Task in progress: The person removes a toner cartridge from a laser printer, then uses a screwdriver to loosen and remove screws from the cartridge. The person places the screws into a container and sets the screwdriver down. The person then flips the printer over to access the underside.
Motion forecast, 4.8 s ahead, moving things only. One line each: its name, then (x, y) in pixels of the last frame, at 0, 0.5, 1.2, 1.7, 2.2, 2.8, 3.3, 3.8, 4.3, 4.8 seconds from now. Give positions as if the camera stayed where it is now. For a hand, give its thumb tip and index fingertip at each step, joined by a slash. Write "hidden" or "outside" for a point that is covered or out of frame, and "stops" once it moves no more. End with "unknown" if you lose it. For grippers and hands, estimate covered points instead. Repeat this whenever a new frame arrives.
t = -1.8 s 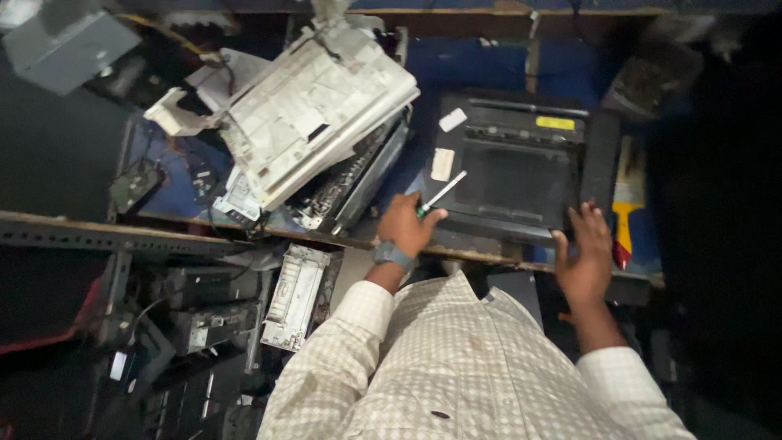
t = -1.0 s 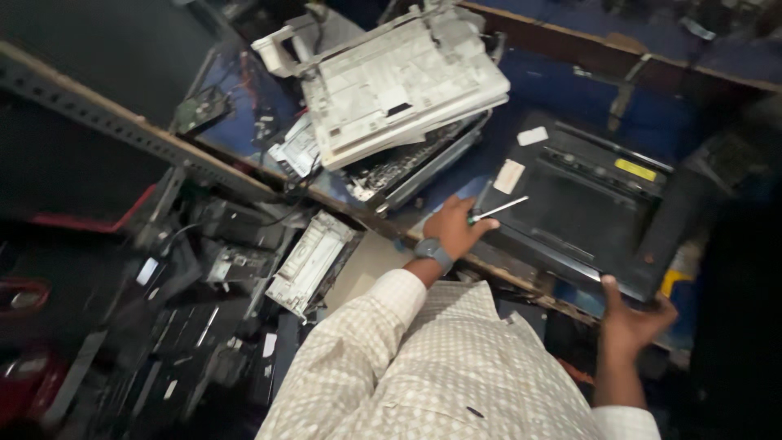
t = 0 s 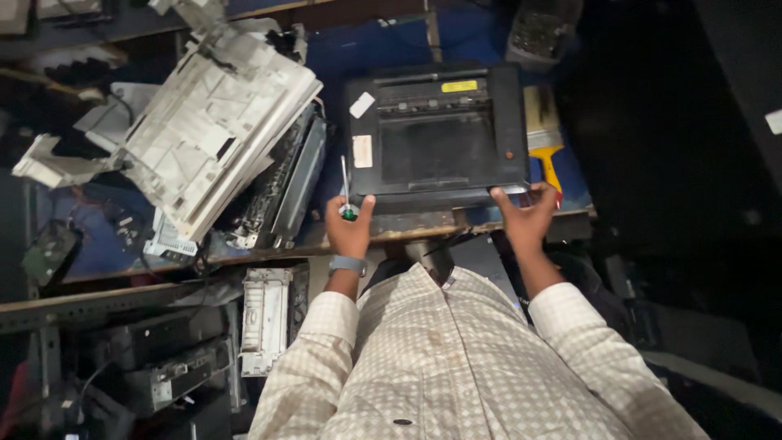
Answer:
black printer front cover: (437, 198) (439, 194) (440, 193) (445, 193) (443, 217) (439, 256) (437, 258) (418, 266) stops
black toner cartridge: hidden hidden hidden hidden hidden hidden hidden (431, 220) (431, 222) (436, 239)
green-handled screwdriver: (348, 208) (349, 207) (348, 205) (350, 206) (342, 224) (356, 275) (349, 287) (328, 336) (337, 329) (332, 318)
left hand: (372, 200)/(347, 201) (372, 197)/(351, 201) (371, 195)/(353, 204) (373, 196)/(355, 202) (365, 218)/(352, 231) (376, 274)/(365, 272) (362, 277)/(362, 274) (340, 330)/(338, 327) (349, 319)/(347, 318) (348, 306)/(347, 304)
right hand: (495, 193)/(530, 185) (497, 191)/(532, 186) (494, 191)/(530, 185) (495, 194)/(531, 189) (489, 228)/(528, 222) (486, 281)/(507, 263) (481, 258)/(489, 249) (436, 201)/(435, 198) (442, 220)/(444, 219) (451, 266)/(450, 256)

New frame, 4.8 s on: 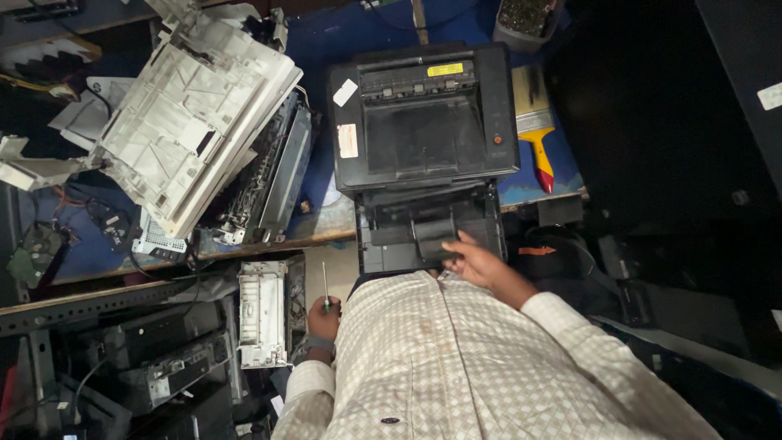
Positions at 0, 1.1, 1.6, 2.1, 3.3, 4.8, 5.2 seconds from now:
black laser printer: (423, 122) (423, 122) (419, 136) (446, 116) (430, 75) stops
black printer front cover: (401, 248) (423, 211) (427, 198) (434, 179) (431, 143) stops
black toner cartridge: (430, 218) (589, 250) (568, 249) (567, 201) (517, 190) (427, 176) (444, 196)
green-handled screwdriver: (328, 302) (350, 239) (434, 216) hidden (407, 154) (402, 166) (422, 190)
left hand: (343, 289)/(342, 287) (364, 226)/(359, 227) (433, 224)/(426, 219) (448, 200)/(445, 198) (408, 162)/(411, 162) (442, 192)/(417, 163) (449, 224)/(426, 179)
right hand: (445, 244)/(444, 234) (644, 336)/(611, 299) (613, 324)/(588, 294) (603, 273)/(578, 245) (531, 252)/(530, 233) (471, 208)/(469, 201) (456, 225)/(460, 180)

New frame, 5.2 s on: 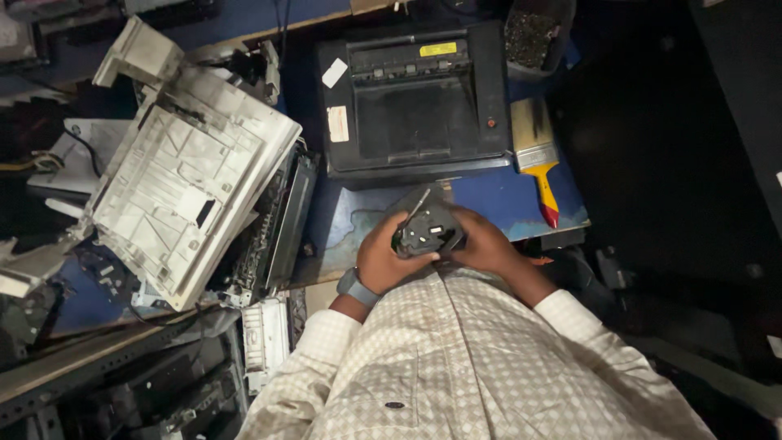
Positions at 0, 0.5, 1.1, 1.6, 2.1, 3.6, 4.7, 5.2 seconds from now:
black toner cartridge: (428, 230) (433, 241) (427, 232) (423, 227) (423, 234) (420, 234) (423, 238) (440, 249)
green-handled screwdriver: (404, 226) (401, 206) (418, 165) (530, 204) (487, 233) (475, 233) (471, 248) (465, 218)
left hand: (434, 260)/(408, 215) (404, 197)/(412, 184) (404, 164)/(402, 155) (429, 256)/(426, 199) (422, 260)/(432, 204) (421, 261)/(431, 204) (434, 262)/(437, 211) (448, 274)/(451, 228)
right hand: (442, 254)/(443, 209) (446, 260)/(440, 213) (473, 224)/(478, 183) (523, 213)/(529, 197) (483, 239)/(503, 218) (468, 239)/(480, 217) (480, 253)/(487, 259) (485, 246)/(469, 197)

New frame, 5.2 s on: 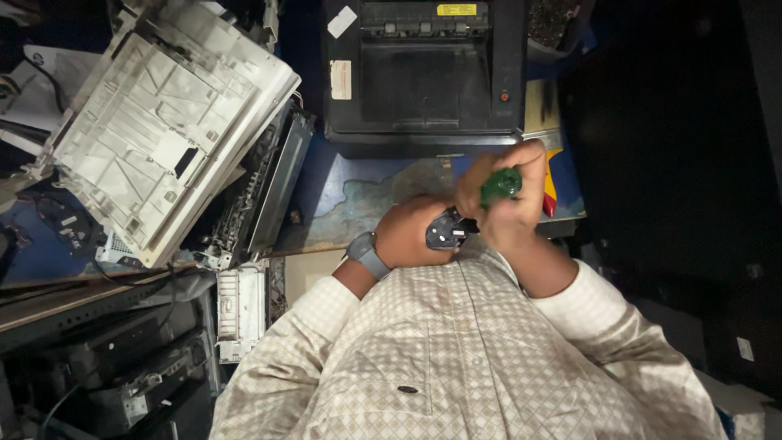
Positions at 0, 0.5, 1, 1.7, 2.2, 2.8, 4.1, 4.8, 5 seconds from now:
green-handled screwdriver: (495, 189) (502, 199) (489, 203) (483, 210) (470, 207) (475, 185) (483, 170) stops
left hand: (455, 255)/(463, 207) (449, 247)/(459, 195) (452, 245)/(460, 194) (451, 244)/(456, 201) (449, 242)/(455, 199) (446, 240)/(448, 200) (450, 232)/(441, 188) stops
right hand: (517, 220)/(499, 168) (545, 223)/(511, 179) (519, 229)/(490, 184) (486, 235)/(478, 196) (481, 214)/(467, 201) (481, 199)/(464, 182) (476, 191)/(465, 171) (476, 192)/(460, 175) (467, 192)/(464, 175)

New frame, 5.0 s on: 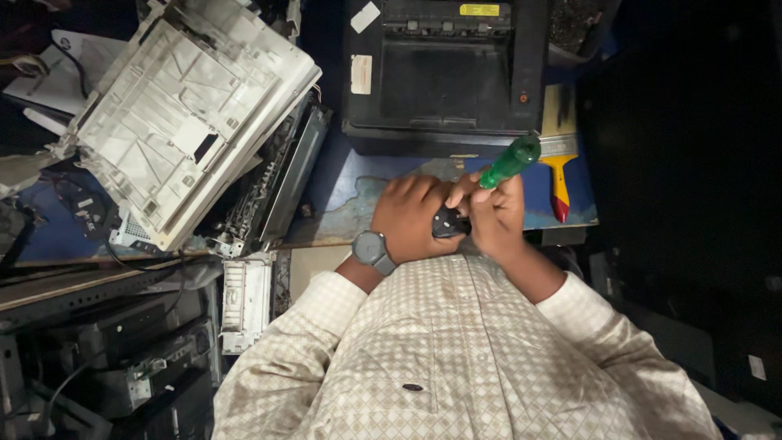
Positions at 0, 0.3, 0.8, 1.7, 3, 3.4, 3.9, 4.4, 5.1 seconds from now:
black toner cartridge: (450, 220) (453, 217) (464, 215) (478, 218) stops
green-handled screwdriver: (499, 171) (523, 164) (611, 161) outside outside outside outside outside outside
small metal screw: hidden hidden (499, 192) outside hidden hidden hidden hidden hidden
right hand: (479, 194)/(477, 177) (509, 188)/(497, 171) (591, 163)/(567, 155) outside outside outside outside outside outside

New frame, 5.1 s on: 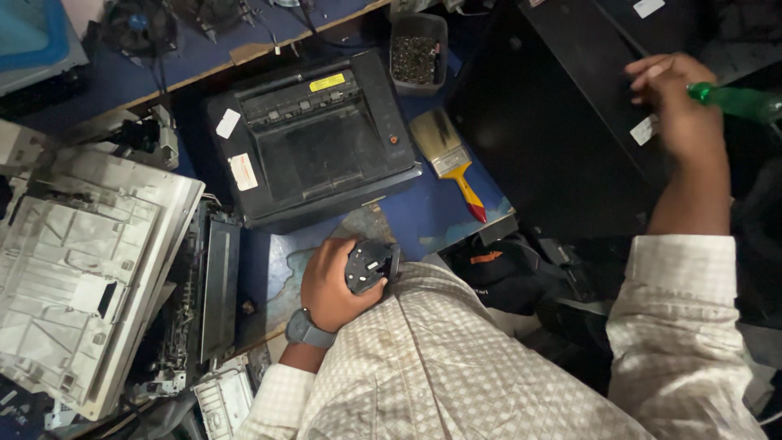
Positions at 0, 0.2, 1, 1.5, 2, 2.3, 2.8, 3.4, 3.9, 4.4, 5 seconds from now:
black toner cartridge: (370, 265) (370, 266) (369, 264) (357, 270) (362, 276) (365, 280) (365, 280) (365, 280) (365, 280) (347, 281) (340, 283)
green-handled screwdriver: (715, 95) (717, 94) (714, 109) (489, 227) (383, 256) (374, 265) (381, 271) (340, 275) (342, 246) (426, 241) (389, 273)
small metal screw: hidden hidden (612, 59) (501, 133) (410, 177) (410, 174) hidden hidden hidden hidden hidden
left hand: (381, 279)/(360, 241) (381, 281)/(359, 242) (381, 280)/(357, 237) (387, 288)/(350, 235) (389, 284)/(373, 239) (377, 287)/(369, 247) (381, 293)/(376, 253) (344, 297)/(330, 256) (356, 256)/(344, 231) (352, 300)/(338, 265) (369, 295)/(344, 258)
right hand: (659, 75)/(644, 82) (664, 70)/(642, 76) (706, 65)/(652, 64) (466, 184)/(470, 190) (394, 227)/(383, 208) (424, 196)/(420, 174) (444, 174)/(440, 170) (636, 68)/(625, 57) (373, 291)/(358, 242) (454, 261)/(449, 218) (385, 285)/(386, 257)

